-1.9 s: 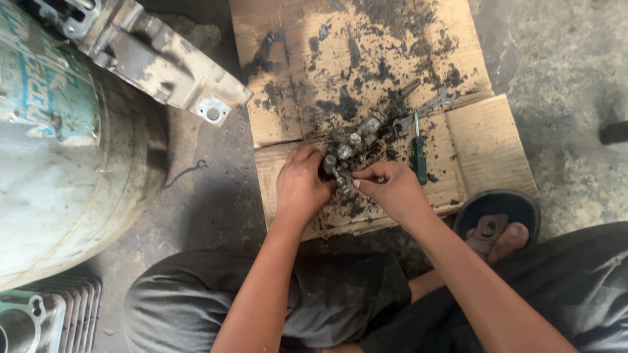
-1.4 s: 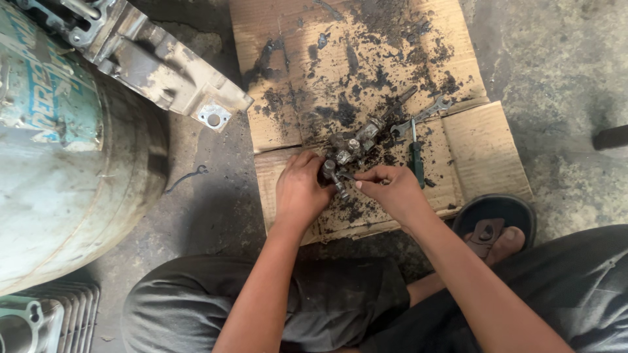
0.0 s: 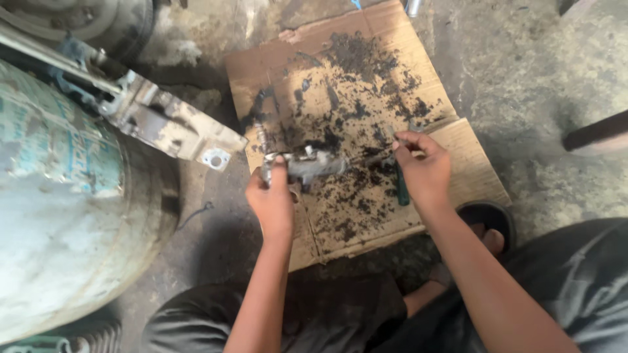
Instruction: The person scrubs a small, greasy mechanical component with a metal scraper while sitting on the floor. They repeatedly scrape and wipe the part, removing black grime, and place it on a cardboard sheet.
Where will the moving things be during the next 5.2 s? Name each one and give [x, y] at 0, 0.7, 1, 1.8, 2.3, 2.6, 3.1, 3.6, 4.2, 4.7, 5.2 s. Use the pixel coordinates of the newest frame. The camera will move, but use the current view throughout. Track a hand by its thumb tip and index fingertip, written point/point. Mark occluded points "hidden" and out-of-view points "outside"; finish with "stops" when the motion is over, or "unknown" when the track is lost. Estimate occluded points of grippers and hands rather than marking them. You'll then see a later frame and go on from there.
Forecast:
greasy metal mechanical component: [310, 165] [273, 163] [282, 158] [288, 160] [296, 160] [294, 162] [297, 160] [306, 162] [248, 155] [259, 156] [299, 156]
flat metal scraper blade: [385, 155] [349, 174] [335, 174] [328, 173] [338, 184] [337, 183] [338, 181] [339, 175] [417, 175] [376, 171] [335, 167]
left hand: [279, 159]/[284, 172] [265, 166]/[253, 153] [260, 160]/[264, 147] [301, 171]/[284, 182] [295, 170]/[283, 178] [287, 169]/[283, 173] [289, 167]/[284, 174] [298, 172]/[296, 175] [201, 145]/[229, 162] [217, 152]/[240, 158] [275, 146]/[277, 159]
right hand: [396, 144]/[397, 138] [344, 178]/[342, 165] [329, 184]/[328, 168] [330, 188]/[331, 172] [332, 191]/[332, 176] [331, 192]/[331, 176] [331, 195]/[332, 178] [330, 181]/[342, 170] [426, 125]/[403, 154] [355, 164]/[340, 175] [330, 181]/[331, 177]

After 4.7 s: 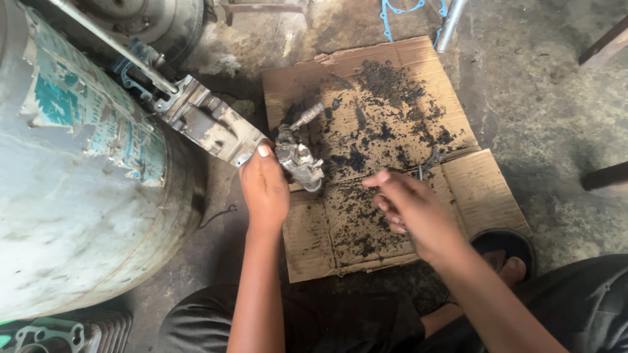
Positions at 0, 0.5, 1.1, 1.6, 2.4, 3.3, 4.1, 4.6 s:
greasy metal mechanical component: [297, 156] [334, 160] [346, 157] [344, 155] [332, 159] [315, 161] [336, 166] [335, 169]
flat metal scraper blade: [402, 183] [365, 175] [370, 173] [371, 197] [367, 203] [362, 180] [356, 174] [353, 182]
left hand: [264, 147]/[278, 157] [316, 148]/[312, 162] [335, 151]/[330, 159] [334, 155]/[329, 164] [316, 160]/[315, 176] [291, 157]/[298, 166] [316, 160]/[322, 169] [315, 157]/[321, 163]
right hand: [384, 174]/[366, 184] [359, 188]/[360, 185] [362, 181]/[359, 179] [366, 180]/[358, 192] [366, 182]/[355, 199] [378, 184]/[381, 182] [358, 183]/[370, 192] [360, 190]/[370, 196]

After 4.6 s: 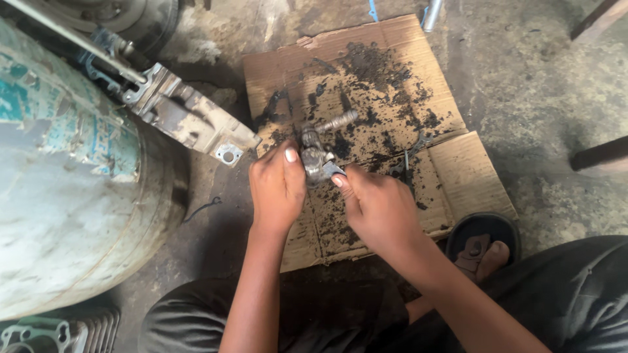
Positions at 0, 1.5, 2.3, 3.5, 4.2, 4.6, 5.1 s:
greasy metal mechanical component: [314, 158] [329, 158] [329, 156] [336, 148] [331, 154] [304, 152] [312, 154]
flat metal scraper blade: [334, 171] [350, 167] [352, 171] [361, 171] [356, 204] [394, 171] [367, 174]
left hand: [290, 146]/[299, 152] [305, 146]/[318, 156] [306, 148]/[314, 153] [318, 150]/[320, 153] [316, 163]/[316, 167] [277, 159]/[289, 160] [288, 151]/[292, 165]
right hand: [341, 179]/[352, 184] [352, 172]/[365, 181] [355, 172]/[366, 184] [366, 160]/[358, 187] [355, 168]/[357, 205] [398, 143]/[388, 174] [368, 191]/[361, 151]

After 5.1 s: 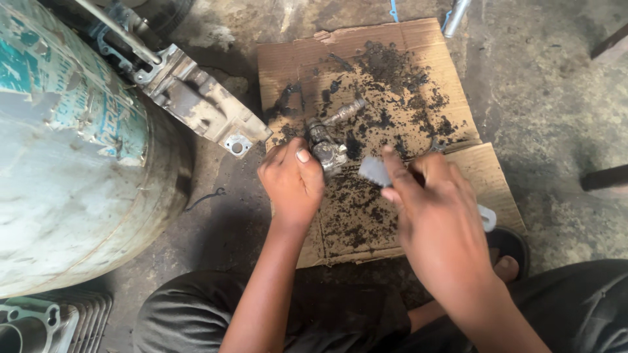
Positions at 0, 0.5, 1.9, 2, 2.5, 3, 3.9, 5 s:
greasy metal mechanical component: [327, 152] [349, 154] [378, 164] [382, 167] [386, 171] [376, 177] [363, 184] [353, 163]
flat metal scraper blade: [385, 176] [375, 180] [398, 189] [395, 192] [397, 195] [449, 167] [386, 175] [389, 172]
left hand: [304, 147]/[305, 161] [335, 153]/[330, 162] [364, 156]/[362, 163] [368, 158]/[365, 176] [375, 168]/[370, 177] [350, 157]/[357, 165] [347, 145]/[350, 158] [319, 147]/[329, 166]
right hand: [385, 193]/[380, 152] [401, 206]/[382, 171] [434, 215]/[409, 191] [433, 216]/[408, 192] [430, 216]/[406, 195] [447, 157]/[428, 172] [418, 160]/[420, 176] [369, 174]/[372, 147]

